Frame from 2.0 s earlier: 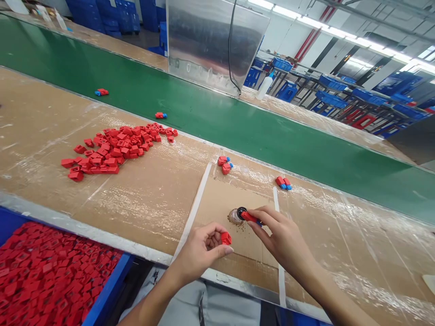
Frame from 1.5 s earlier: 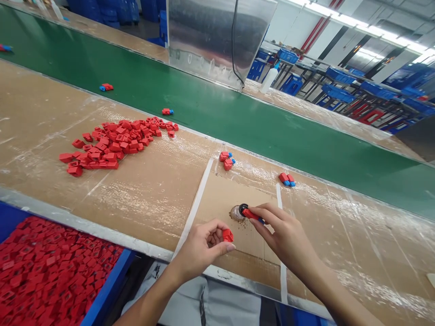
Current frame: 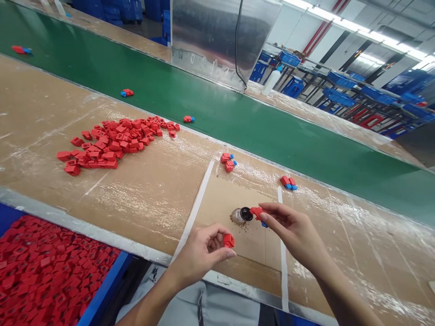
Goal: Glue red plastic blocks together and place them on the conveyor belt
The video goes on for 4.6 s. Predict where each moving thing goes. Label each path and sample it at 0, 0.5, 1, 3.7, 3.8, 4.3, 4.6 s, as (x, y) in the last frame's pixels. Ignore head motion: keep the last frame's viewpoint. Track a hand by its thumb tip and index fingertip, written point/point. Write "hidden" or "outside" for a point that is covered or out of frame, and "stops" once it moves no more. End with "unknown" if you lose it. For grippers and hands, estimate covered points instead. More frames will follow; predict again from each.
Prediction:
red block assembly with blue tip: (258, 215) (257, 214) (242, 240) hidden hidden hidden hidden
red block assembly with blue tip: (188, 119) (188, 119) (188, 119) (188, 119) (188, 119) (251, 131) (302, 172)
left hand: (237, 253)/(233, 246) (235, 252)/(233, 243) (236, 253)/(231, 239) (115, 157)/(109, 159) (115, 161)/(113, 162) (130, 166)/(136, 165) (191, 202)/(193, 195)
right hand: (261, 213)/(257, 208) (261, 215)/(256, 208) (246, 246)/(240, 236) unknown

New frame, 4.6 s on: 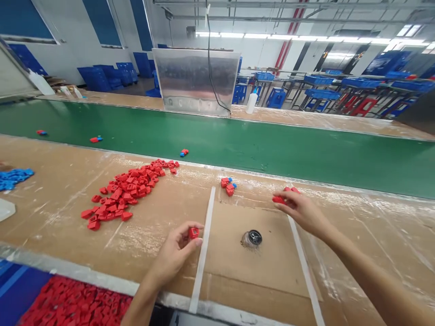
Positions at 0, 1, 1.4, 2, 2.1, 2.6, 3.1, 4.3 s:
red block assembly with blue tip: (279, 199) (283, 234) (272, 236) (265, 236) (265, 237) (264, 240) (263, 240) (265, 234)
small red hollow block: (194, 233) (221, 251) (237, 258) (234, 258) (233, 257) (224, 250) (218, 244) (239, 259)
left hand: (201, 237)/(202, 229) (226, 258)/(228, 243) (242, 265)/(240, 252) (237, 265)/(238, 256) (235, 264)/(237, 255) (227, 253)/(228, 247) (222, 249)/(222, 243) (242, 265)/(244, 258)
right hand: (274, 202)/(273, 199) (284, 234)/(270, 224) (275, 237)/(266, 231) (268, 237)/(263, 236) (269, 238)/(265, 239) (269, 239)/(265, 240) (269, 241)/(265, 242) (269, 234)/(264, 229)

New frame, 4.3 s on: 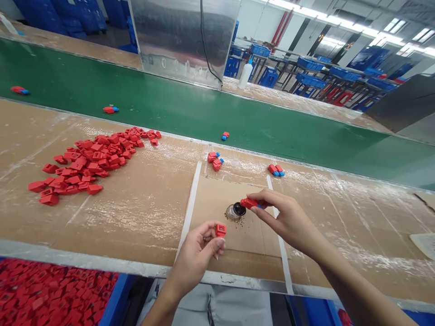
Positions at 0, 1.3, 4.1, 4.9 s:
red block assembly with blue tip: (251, 204) (237, 238) hidden hidden
small red hollow block: (221, 231) (224, 241) hidden hidden
red block assembly with blue tip: (225, 136) (225, 136) (276, 149) (294, 213)
small red hollow block: hidden hidden (153, 189) (229, 232)
left hand: (224, 236)/(225, 230) (228, 249)/(234, 239) (154, 185)/(152, 187) (234, 238)/(231, 228)
right hand: (253, 206)/(248, 201) (242, 243)/(234, 233) (268, 143)/(273, 146) (300, 218)/(288, 203)

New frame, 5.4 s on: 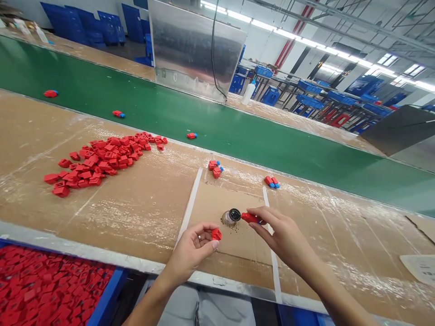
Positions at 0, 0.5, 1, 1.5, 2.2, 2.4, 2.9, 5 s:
red block assembly with blue tip: (251, 218) (242, 218) (241, 219) (241, 218) (235, 237) (233, 239) (230, 245) hidden
small red hollow block: (216, 235) (218, 236) (218, 236) (219, 238) (222, 243) (223, 244) (221, 246) hidden
red block assembly with blue tip: (192, 136) (192, 136) (192, 136) (192, 136) (192, 136) (192, 136) (192, 136) (251, 153)
left hand: (220, 241)/(220, 229) (222, 241)/(220, 234) (222, 243)/(220, 236) (222, 244)/(221, 236) (226, 250)/(226, 243) (227, 252)/(227, 244) (226, 252)/(228, 249) (168, 195)/(166, 195)
right hand: (253, 221)/(247, 215) (244, 219)/(237, 216) (243, 220)/(235, 218) (244, 219)/(237, 216) (241, 241)/(232, 234) (238, 242)/(230, 235) (237, 247)/(228, 247) (249, 155)/(247, 156)

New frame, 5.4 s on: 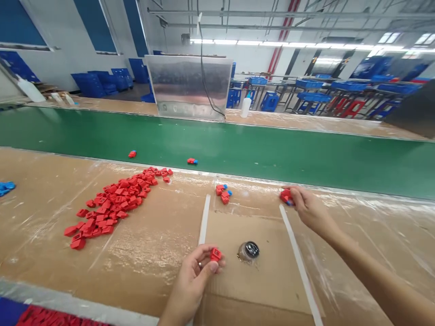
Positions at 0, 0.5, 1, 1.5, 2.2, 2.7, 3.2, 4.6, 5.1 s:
red block assembly with blue tip: (287, 195) (296, 258) (269, 257) (263, 260) (267, 255) (270, 259) (254, 288) hidden hidden
small red hollow block: (215, 255) (240, 283) (238, 285) (240, 286) (239, 287) (240, 288) (242, 291) hidden hidden
left hand: (218, 260)/(219, 250) (246, 293)/(245, 281) (244, 297)/(243, 286) (246, 298)/(245, 286) (244, 296)/(243, 285) (243, 298)/(245, 285) (245, 301)/(248, 283) (221, 305)/(222, 259) (151, 197)/(146, 189)
right hand: (291, 190)/(283, 191) (302, 261)/(288, 252) (269, 260)/(264, 254) (265, 263)/(260, 262) (268, 259)/(264, 257) (272, 259)/(267, 249) (260, 294)/(251, 280) unknown

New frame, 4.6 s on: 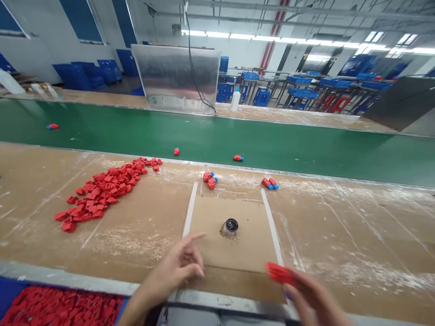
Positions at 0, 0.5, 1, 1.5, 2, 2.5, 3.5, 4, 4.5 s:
red block assembly with blue tip: (238, 158) (238, 158) (238, 158) (257, 159) (253, 220) (237, 228) (230, 229) (218, 245) (215, 254)
small red hollow block: hidden hidden (160, 198) (184, 214) (213, 242) (210, 250) (212, 251) (216, 254) (215, 257)
left hand: (201, 267)/(205, 233) (140, 182)/(134, 175) (163, 199)/(157, 198) (189, 216)/(187, 215) (213, 244)/(217, 240) (208, 246)/(213, 246) (215, 257)/(216, 249) (218, 263)/(222, 253) (219, 264)/(223, 255)

